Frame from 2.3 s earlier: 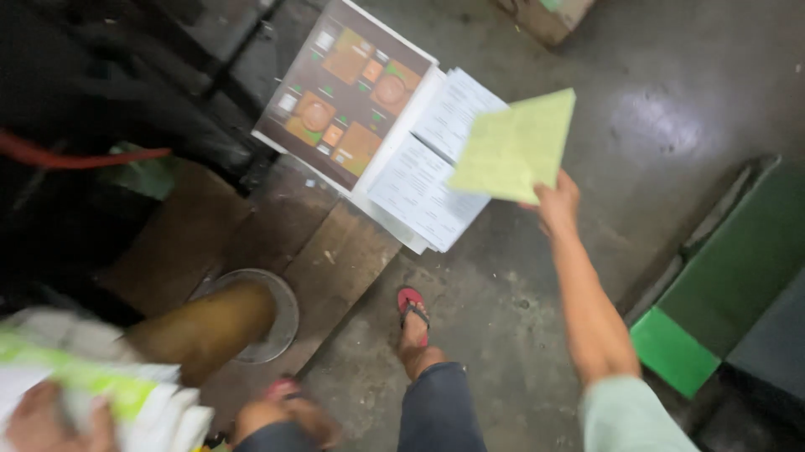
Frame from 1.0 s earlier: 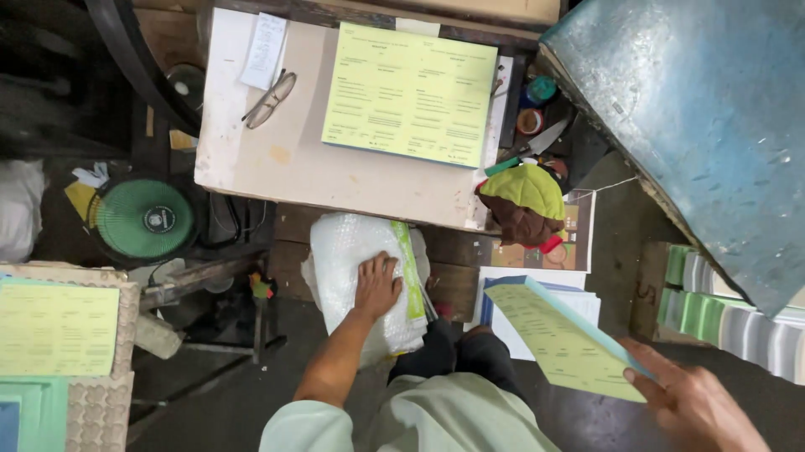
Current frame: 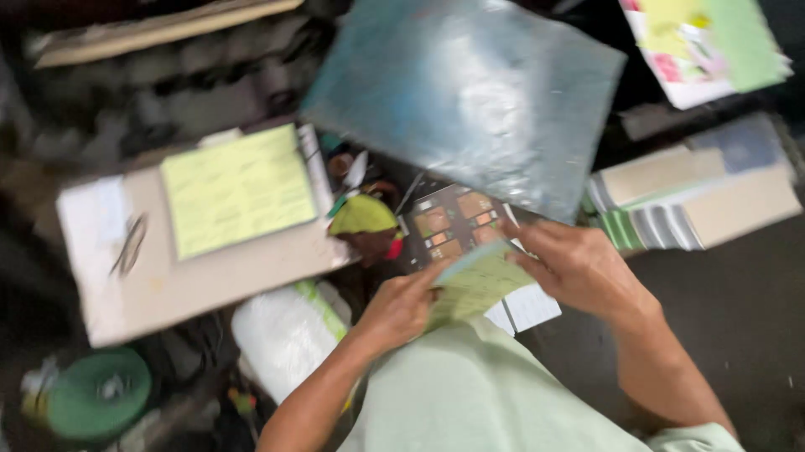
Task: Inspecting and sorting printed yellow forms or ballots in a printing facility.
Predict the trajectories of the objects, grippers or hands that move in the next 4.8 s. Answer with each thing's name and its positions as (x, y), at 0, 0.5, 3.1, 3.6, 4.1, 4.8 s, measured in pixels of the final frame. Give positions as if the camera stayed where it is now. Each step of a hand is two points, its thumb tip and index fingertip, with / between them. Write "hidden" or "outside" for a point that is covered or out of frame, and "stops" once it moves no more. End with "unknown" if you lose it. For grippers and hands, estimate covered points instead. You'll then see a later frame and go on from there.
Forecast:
stack of yellow and blue forms: (475, 284) (423, 158) (425, 25) (414, 65) (410, 72) (433, 65)
left hand: (433, 296)/(450, 254) (368, 157)/(372, 136) unknown
right hand: (524, 263)/(505, 227) (529, 182)/(515, 160) (449, 51)/(461, 35) (433, 74)/(444, 50) (462, 75)/(482, 64) (485, 73)/(498, 66)

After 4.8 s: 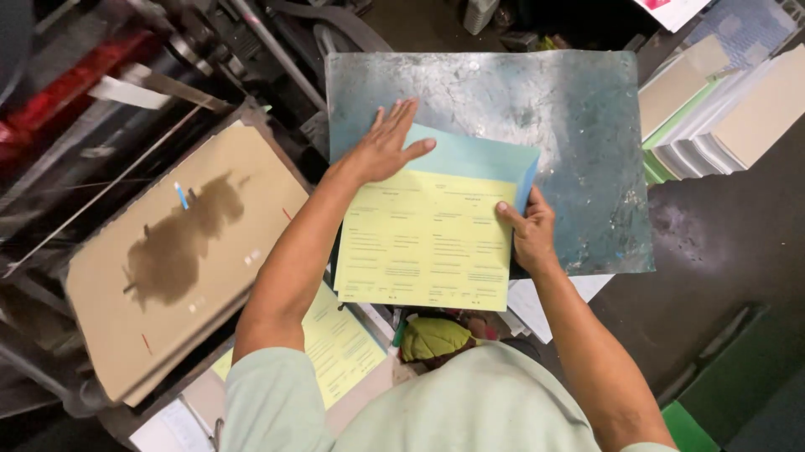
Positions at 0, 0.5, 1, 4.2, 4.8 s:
stack of yellow and blue forms: (434, 223) (441, 199) (388, 223) (364, 350) (364, 350)
left hand: (430, 141)/(410, 100) (359, 134)/(344, 100) outside outside outside
right hand: (498, 205)/(506, 185) (503, 188)/(510, 170) (443, 177)/(447, 152) outside outside

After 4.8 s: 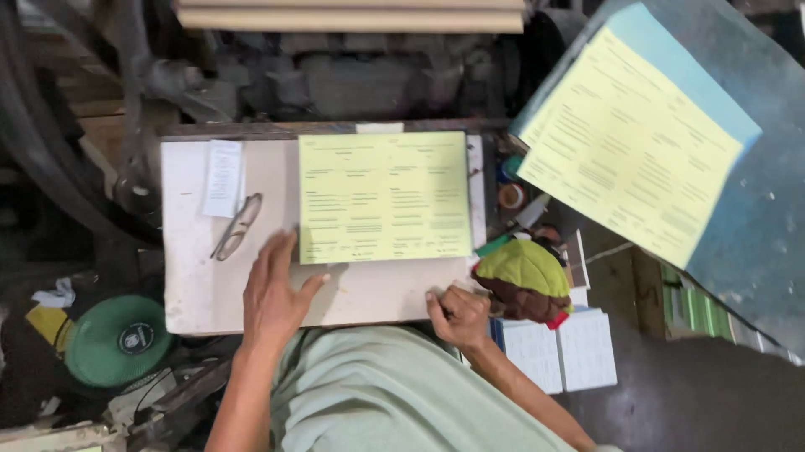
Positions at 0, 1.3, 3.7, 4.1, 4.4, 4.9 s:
yellow printed form: hidden hidden (310, 17) (316, 16) (321, 14) (328, 12)
yellow printed form: hidden hidden hidden (590, 123) (598, 138) (531, 148)
metal press lever with orange handle: hidden hidden outside (66, 173) (26, 164) (26, 164)
left hand: (324, 276)/(289, 232) (383, 260)/(342, 192) (29, 95)/outside (87, 185)/(24, 187) (456, 184)/(453, 127) (414, 121)/(421, 107)

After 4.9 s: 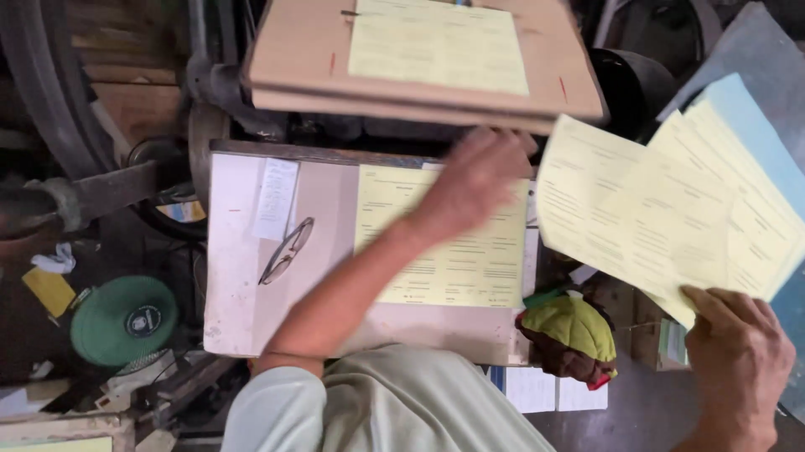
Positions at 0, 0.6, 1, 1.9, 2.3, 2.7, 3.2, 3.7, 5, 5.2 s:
yellow printed form: (438, 45) (434, 218) (434, 224) (430, 238) (430, 238) hidden hidden hidden hidden hidden
yellow printed form: (631, 216) (449, 28) hidden hidden (423, 117) (440, 228) (442, 235) (452, 236) hidden hidden
yellow printed form: hidden hidden hidden (660, 241) (508, 94) (447, 35) hidden hidden (440, 223) (444, 225)
left hand: (518, 186)/(529, 171) (348, 267)/(365, 248) (392, 304)/(359, 240) (565, 272)/(570, 278) (370, 144)/(382, 122) (361, 285)/(371, 259) (397, 311)/(377, 256) (623, 320)/(652, 269) (396, 308)/(368, 249) (397, 298)/(384, 250)
right hand: (709, 300)/(692, 301) (525, 79)/(518, 70) (519, 187)/(522, 160) (688, 336)/(678, 326) (581, 154)/(570, 157) (511, 85)/(501, 69) (590, 271)/(629, 232) (670, 304)/(657, 295) (492, 128)/(501, 81) (553, 250)/(582, 215)

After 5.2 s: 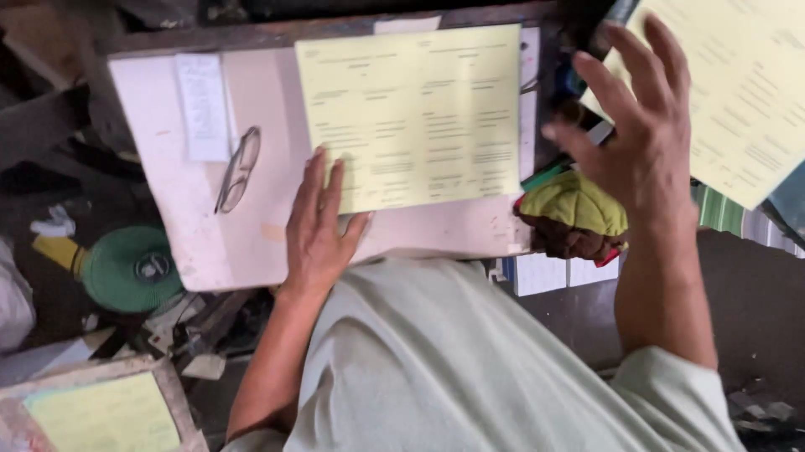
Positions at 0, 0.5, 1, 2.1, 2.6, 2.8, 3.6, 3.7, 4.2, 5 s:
yellow printed form: hidden hidden outside (395, 124) (390, 129) (390, 129) hidden hidden hidden hidden
yellow printed form: hidden (750, 113) (606, 49) hidden hidden outside (374, 132) (368, 124) (397, 127) (397, 127)
yellow printed form: hidden hidden hidden (742, 54) (676, 94) (628, 70) outside outside outside outside
yellow printed form: hidden hidden hidden hidden hidden hidden hidden hidden (682, 89) outside
left hand: (371, 210)/(342, 157) (588, 198)/(613, 121) (413, 26)/outside (362, 216)/(324, 150) (574, 155)/(580, 148) (449, 80)/(467, 43) (340, 223)/(302, 170) (350, 228)/(291, 163) (358, 205)/(317, 128) outside
right hand: (538, 121)/(572, 66) (644, 169)/(665, 149) (745, 149)/(720, 149) (579, 143)/(640, 71) (636, 176)/(625, 161) (673, 185)/(660, 179) outside outside (688, 163)/(711, 118) (631, 97)/(608, 98)

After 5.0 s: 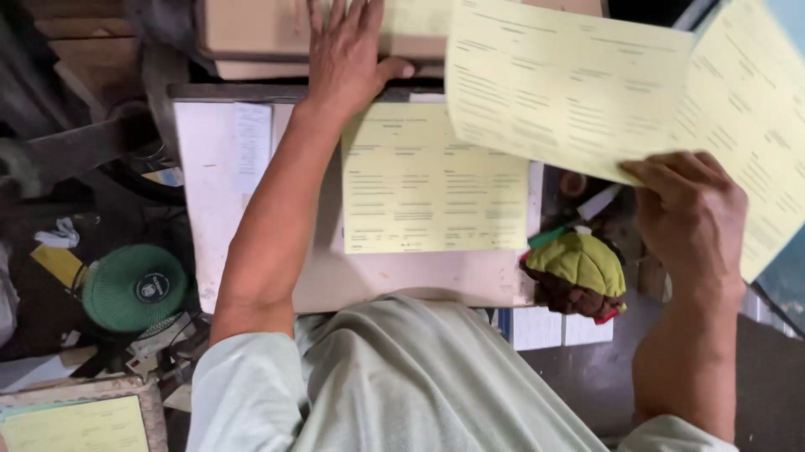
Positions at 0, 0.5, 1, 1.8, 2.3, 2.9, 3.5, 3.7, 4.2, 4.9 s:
yellow printed form: (409, 15) (432, 172) (440, 178) (435, 186) (435, 186) hidden hidden hidden hidden hidden
yellow printed form: (569, 88) outside outside outside (407, 79) (427, 157) (423, 173) (423, 173) (423, 173) hidden
yellow printed form: hidden hidden hidden (641, 107) outside hidden hidden hidden (398, 67) (430, 163)
yellow printed form: hidden hidden hidden hidden hidden hidden (701, 143) (639, 131) outside hidden
left hand: (411, 71)/outside (346, 235)/(360, 213) (402, 256)/(382, 204) (491, 119)/(491, 78) (332, 156)/(341, 131) (385, 246)/(354, 186) (598, 209)/(655, 180) (508, 155)/(530, 156) (330, 99)/(335, 72) (390, 261)/(356, 191)
right hand: (648, 168)/(628, 167) outside (597, 148)/(644, 92) (722, 211)/(701, 186) outside (532, 126)/(544, 74) (643, 208)/(633, 200) (675, 228)/(658, 210) (536, 26)/(532, 30) (537, 124)/(555, 71)

